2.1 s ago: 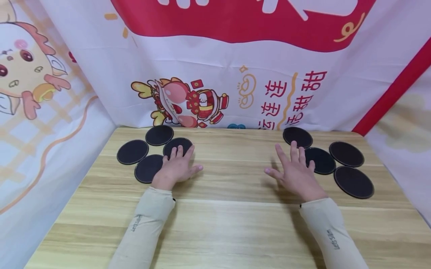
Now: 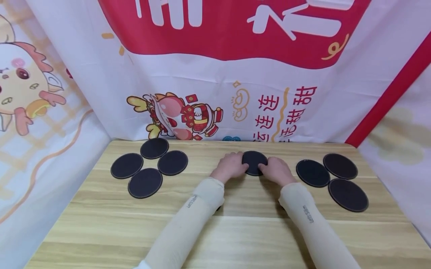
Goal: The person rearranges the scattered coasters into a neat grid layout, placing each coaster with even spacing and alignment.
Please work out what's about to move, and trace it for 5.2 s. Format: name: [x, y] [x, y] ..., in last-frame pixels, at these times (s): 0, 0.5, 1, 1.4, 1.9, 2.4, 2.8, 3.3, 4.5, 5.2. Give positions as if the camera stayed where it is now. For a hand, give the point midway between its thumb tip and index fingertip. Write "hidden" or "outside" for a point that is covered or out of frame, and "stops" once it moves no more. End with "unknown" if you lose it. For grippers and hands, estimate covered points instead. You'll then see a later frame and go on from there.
round black coaster: [255, 163] [253, 162] [250, 154] [245, 154] [231, 167] [214, 186] [202, 199] [191, 206] [191, 195] [191, 195]
left hand: [243, 160] [241, 156] [235, 152] [229, 150] [215, 162] [199, 182] [187, 193] [177, 199] [177, 188] [181, 184]
right hand: [259, 166] [259, 161] [259, 151] [255, 149] [241, 161] [225, 181] [212, 195] [200, 203] [201, 191] [214, 181]

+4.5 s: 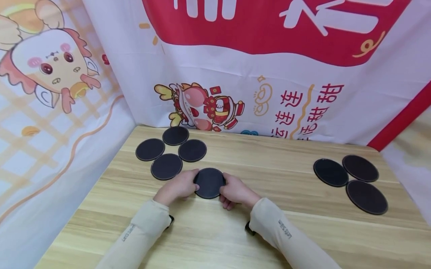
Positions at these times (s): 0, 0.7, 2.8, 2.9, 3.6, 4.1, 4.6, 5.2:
round dark green-black coaster: [331, 172] [331, 172] [314, 168] [311, 169] [294, 164] [290, 162] [279, 166] [260, 177]
left hand: [197, 176] [201, 172] [298, 160] [297, 162] [280, 156] [275, 154] [264, 158] [246, 169]
right hand: [219, 180] [233, 172] [322, 166] [319, 166] [302, 158] [298, 157] [287, 161] [268, 170]

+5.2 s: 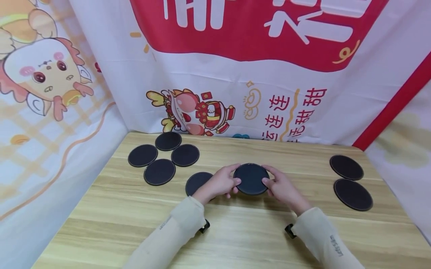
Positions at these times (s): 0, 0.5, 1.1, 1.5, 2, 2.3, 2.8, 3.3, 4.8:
round dark green-black coaster: [251, 179] [242, 185] [238, 190] stops
round black coaster: [353, 194] [353, 194] [353, 194] [353, 194] [353, 194] [353, 194] [353, 194] [353, 194] [322, 187]
left hand: [238, 171] [230, 177] [227, 181] [226, 180] [221, 180] [221, 180] [223, 178] [232, 176] [303, 185]
right hand: [259, 171] [249, 178] [242, 184] [243, 184] [241, 184] [240, 183] [246, 180] unknown

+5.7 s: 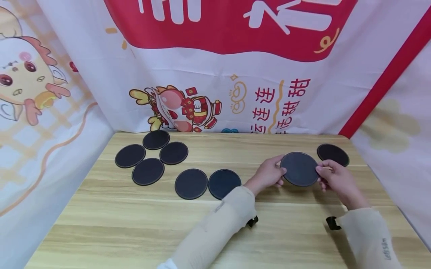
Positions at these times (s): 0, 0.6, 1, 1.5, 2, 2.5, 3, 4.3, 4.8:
round black coaster: [300, 169] [280, 172] [266, 177] [260, 180] [260, 183] stops
round black coaster: [333, 155] [333, 155] [333, 155] [333, 155] [333, 155] [333, 155] [333, 155] [333, 155] [318, 158]
left hand: [282, 162] [266, 164] [252, 171] [247, 175] [248, 178] [246, 177] [245, 179] [248, 175] [273, 160]
right hand: [312, 168] [290, 168] [275, 173] [269, 177] [269, 179] [266, 180] [265, 182] [320, 167] unknown

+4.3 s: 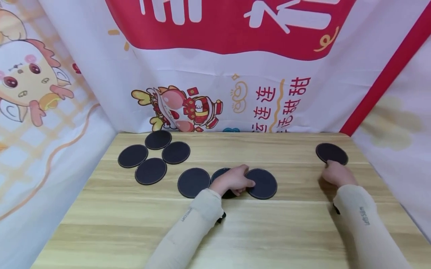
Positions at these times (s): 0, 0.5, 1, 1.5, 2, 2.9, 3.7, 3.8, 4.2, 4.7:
round black coaster: [331, 155] [318, 157] [306, 158] [300, 158] [299, 157] [301, 173] [300, 182] [300, 183] [298, 184] [296, 184]
left hand: [249, 174] [274, 159] [293, 154] [284, 152] [282, 154] [284, 168] [281, 177] stops

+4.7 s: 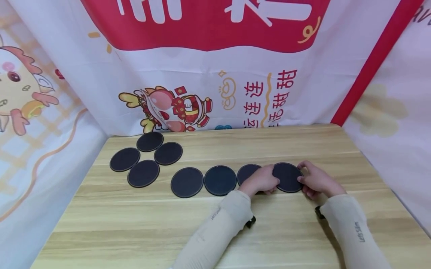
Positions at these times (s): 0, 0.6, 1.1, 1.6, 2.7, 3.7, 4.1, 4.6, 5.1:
round black coaster: [143, 173] [143, 173] [143, 173] [143, 173] [142, 173] [143, 174] [148, 171] [160, 178] [170, 192]
left hand: [274, 172] [275, 172] [277, 175] [243, 167] [135, 166] [128, 172] [130, 172] [142, 174] [154, 186]
right hand: [294, 174] [293, 175] [291, 171] [266, 169] [164, 166] [153, 164] [157, 161] [167, 164] [179, 179]

